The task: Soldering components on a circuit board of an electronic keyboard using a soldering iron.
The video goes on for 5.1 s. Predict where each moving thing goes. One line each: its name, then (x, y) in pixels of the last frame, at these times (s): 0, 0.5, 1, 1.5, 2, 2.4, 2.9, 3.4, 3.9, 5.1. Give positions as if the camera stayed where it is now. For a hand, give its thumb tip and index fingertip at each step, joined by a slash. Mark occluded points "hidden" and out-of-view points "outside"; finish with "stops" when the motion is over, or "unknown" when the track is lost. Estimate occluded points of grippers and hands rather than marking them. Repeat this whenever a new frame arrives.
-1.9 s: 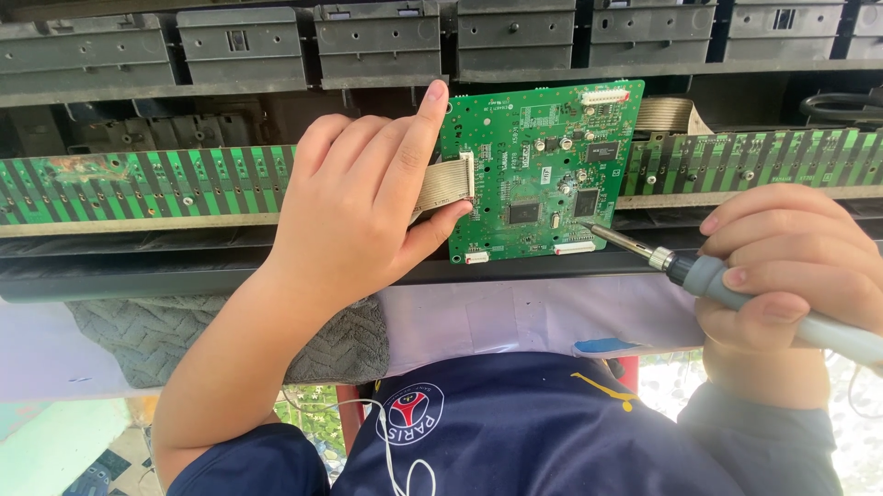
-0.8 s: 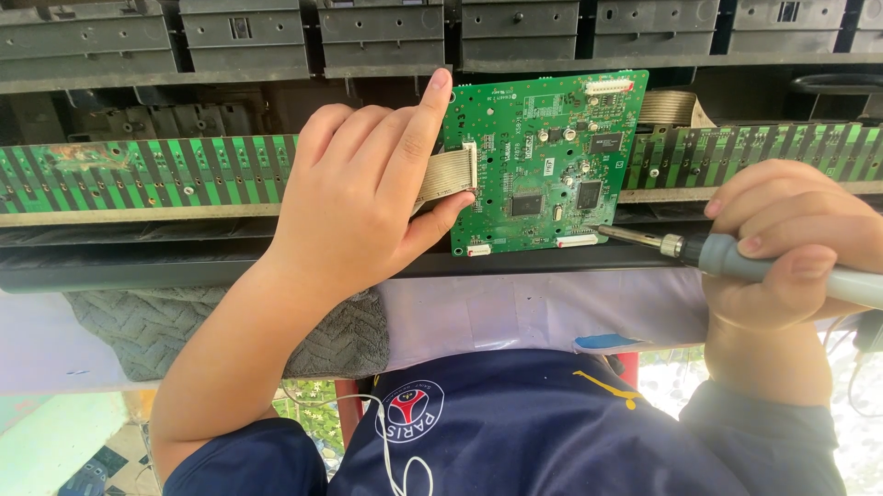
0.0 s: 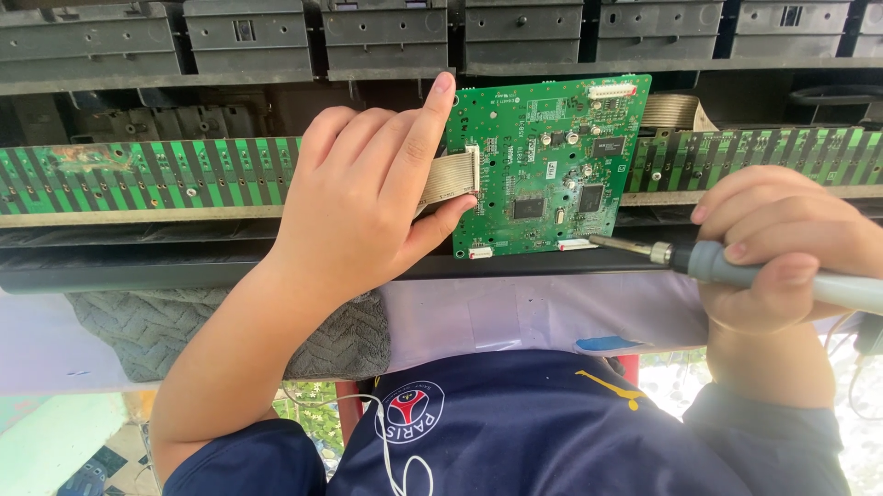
green circuit board with ribbon cable: (546, 165) (545, 164) (546, 162) (544, 164) (544, 163) (544, 165) (541, 168) (542, 170) (539, 171) (535, 187)
grey and white soldering iron: (766, 274) (727, 281) (730, 285) (726, 285) (732, 277) (724, 273) (696, 283) (688, 287) (667, 300) (771, 270)
left hand: (474, 185)/(444, 87) (475, 183)/(445, 84) (476, 182)/(446, 82) (478, 181)/(448, 79) (476, 182)/(446, 82) (475, 183)/(445, 82) (474, 183)/(444, 86) (470, 182)/(445, 88) (466, 182)/(442, 87) (427, 178)/(460, 104)
right hand: (802, 256)/(747, 257) (745, 288)/(694, 264) (755, 284)/(703, 266) (743, 284)/(699, 269) (754, 280)/(705, 262) (745, 285)/(699, 254) (661, 305)/(646, 252) (629, 307)/(625, 252) (605, 307)/(598, 265) (766, 245)/(684, 233)

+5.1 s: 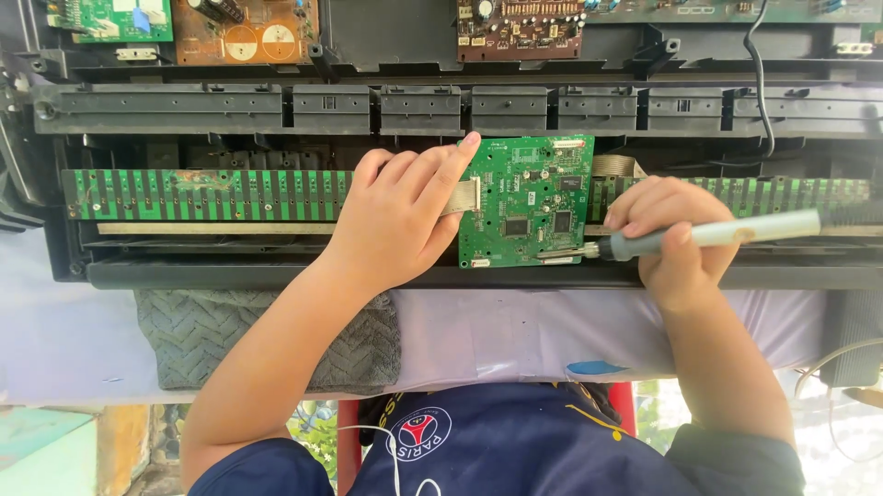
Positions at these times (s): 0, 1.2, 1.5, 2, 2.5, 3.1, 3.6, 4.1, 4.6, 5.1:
green circuit board with ribbon cable: (524, 201) (502, 189) (510, 190) (508, 180) (521, 228) (551, 160) (549, 108) (484, 185) (445, 152) (451, 137)
grey and white soldering iron: (683, 238) (725, 217) (710, 206) (739, 215) stops
left hand: (447, 198)/(473, 141) (429, 185)/(444, 155) (418, 184)/(424, 155) (408, 187)/(411, 165) (444, 205)/(437, 186) (442, 214)/(442, 222) (422, 199)/(415, 202) (438, 205)/(448, 216) (390, 180)/(374, 216) (401, 160)/(429, 128)
right hand: (678, 225)/(633, 236) (700, 199)/(704, 184) (685, 198)/(679, 163) (557, 229)/(527, 235) (612, 244)/(573, 227) (626, 172)/(642, 165) (637, 82)/(634, 81) (538, 145)/(532, 140) outside outside

